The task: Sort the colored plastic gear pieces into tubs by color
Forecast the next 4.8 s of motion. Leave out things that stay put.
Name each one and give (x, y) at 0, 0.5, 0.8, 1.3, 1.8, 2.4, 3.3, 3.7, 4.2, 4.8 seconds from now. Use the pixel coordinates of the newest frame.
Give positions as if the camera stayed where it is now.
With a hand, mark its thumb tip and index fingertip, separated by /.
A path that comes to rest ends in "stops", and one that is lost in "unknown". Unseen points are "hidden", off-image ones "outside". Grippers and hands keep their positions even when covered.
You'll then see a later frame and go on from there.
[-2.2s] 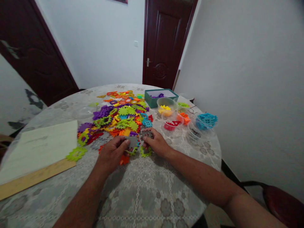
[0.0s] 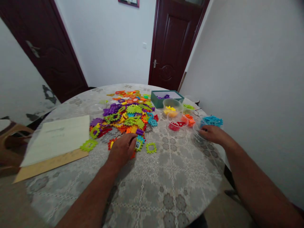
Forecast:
lime green square frame piece: (151, 148) (151, 148) (151, 148) (151, 147) (150, 150) (147, 146) (168, 124) (165, 133) (189, 100) hidden
lime green open frame piece: (139, 145) (139, 145) (139, 145) (139, 146) (138, 141) (147, 145) (168, 124) (165, 133) (189, 100) hidden
left hand: (136, 139)/(137, 138) (132, 140)/(134, 138) (136, 144)/(136, 138) (137, 149)/(139, 137) (137, 142)/(138, 141) (144, 149)/(146, 147) (140, 140)/(140, 140) (138, 140)/(139, 140) (131, 136)/(133, 136) (126, 138)/(129, 134)
right hand: (199, 131)/(201, 134) (206, 131)/(204, 129) (185, 132)/(182, 130) (149, 150)/(149, 146) (150, 149)/(152, 148) (146, 148)/(148, 147) (168, 126)/(168, 120) (165, 134)/(165, 131) (188, 101)/(190, 98) (160, 122)/(157, 120)

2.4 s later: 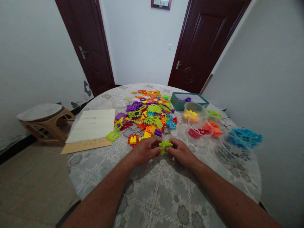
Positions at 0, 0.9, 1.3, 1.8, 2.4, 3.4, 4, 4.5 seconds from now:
lime green square frame piece: (165, 148) (191, 128) (187, 137) (217, 105) hidden hidden hidden hidden
lime green open frame piece: (165, 146) (190, 128) (186, 137) (217, 106) hidden hidden hidden hidden
lime green gear pieces: hidden hidden hidden hidden hidden (161, 125) (172, 133) (163, 133)
left hand: (162, 150)/(164, 148) (160, 140)/(159, 139) (157, 139)/(157, 139) (151, 134)/(152, 134) (146, 135)/(149, 131) (146, 141)/(147, 134) (154, 139)/(156, 131) (158, 139)/(157, 131)
right hand: (164, 149)/(165, 148) (191, 131)/(191, 125) (187, 138)/(186, 135) (215, 106)/(219, 103) (181, 125)/(178, 122) (162, 128)/(158, 124) (170, 130)/(169, 130) (164, 138)/(163, 138)

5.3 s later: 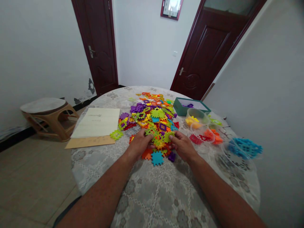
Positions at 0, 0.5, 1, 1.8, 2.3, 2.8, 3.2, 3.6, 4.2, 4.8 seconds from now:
lime green gear pieces: (168, 136) (163, 141) (163, 139) (169, 137) (170, 137) (165, 139) (198, 128) (221, 114) hidden hidden
lime green gear piece: (152, 133) (154, 137) (161, 139) (169, 137) (170, 137) (165, 139) (198, 128) (221, 114) hidden hidden
left hand: (156, 135)/(154, 132) (154, 135)/(153, 134) (157, 135)/(154, 135) (162, 149)/(165, 144) (160, 141)/(161, 139) (162, 142)/(162, 140) (157, 135)/(156, 135) (155, 135)/(154, 133) (148, 131)/(148, 128) (150, 161)/(153, 144)
right hand: (169, 136)/(169, 135) (165, 141)/(164, 137) (167, 138)/(165, 136) (172, 137)/(171, 135) (172, 138)/(171, 136) (164, 140)/(164, 136) (197, 131)/(197, 127) (220, 116)/(223, 113) (190, 146)/(185, 140) (173, 149)/(169, 145)

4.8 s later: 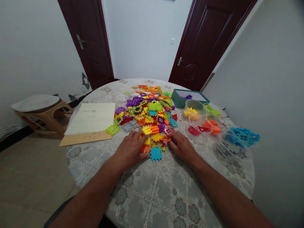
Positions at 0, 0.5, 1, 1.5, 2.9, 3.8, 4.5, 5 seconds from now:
orange open gear piece: hidden (172, 131) (179, 128) (195, 119) hidden hidden hidden hidden
yellow square gear piece: (157, 137) (157, 137) (157, 137) (157, 137) (162, 135) (169, 133) (189, 111) hidden
left hand: (148, 155)/(150, 138) (150, 149)/(154, 140) (147, 144)/(149, 141) (147, 143)/(150, 138) (145, 143)/(147, 130) (138, 138)/(136, 130) (134, 137)/(135, 129) (133, 138)/(136, 130)
right hand: (170, 141)/(166, 138) (172, 134)/(174, 139) (178, 132)/(177, 129) (194, 122)/(193, 118) (167, 138)/(164, 139) (173, 134)/(172, 130) (189, 112)/(186, 108) (160, 135)/(154, 128)

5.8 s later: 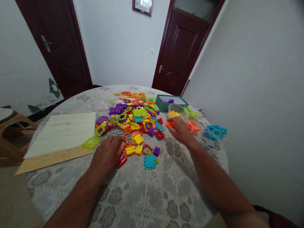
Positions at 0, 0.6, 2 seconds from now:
yellow ribbed connectors: (138, 139) (138, 139) (135, 151)
left hand: (122, 147)/(123, 139) (122, 148)/(124, 140) (130, 153)/(130, 149)
right hand: (170, 127)/(167, 122) (163, 133)/(158, 127) (136, 156)/(135, 149)

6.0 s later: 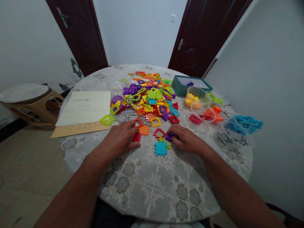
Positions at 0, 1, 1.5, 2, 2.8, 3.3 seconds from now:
purple ribbed connector: (170, 136) (193, 77) hidden hidden hidden hidden
blue square gear piece: (161, 149) (161, 149) (160, 146) (170, 131) (244, 121) hidden
red ribbed connector: (136, 137) (141, 134) stops
left hand: (138, 144)/(138, 134) (141, 138)/(144, 130) (143, 140)/(145, 132) (142, 138)/(144, 131) (143, 136)/(143, 129) (144, 139)/(143, 131)
right hand: (174, 139)/(168, 137) (194, 89)/(195, 84) (161, 156)/(157, 139) (171, 138)/(171, 126) (249, 121)/(248, 114) (163, 143)/(164, 136)

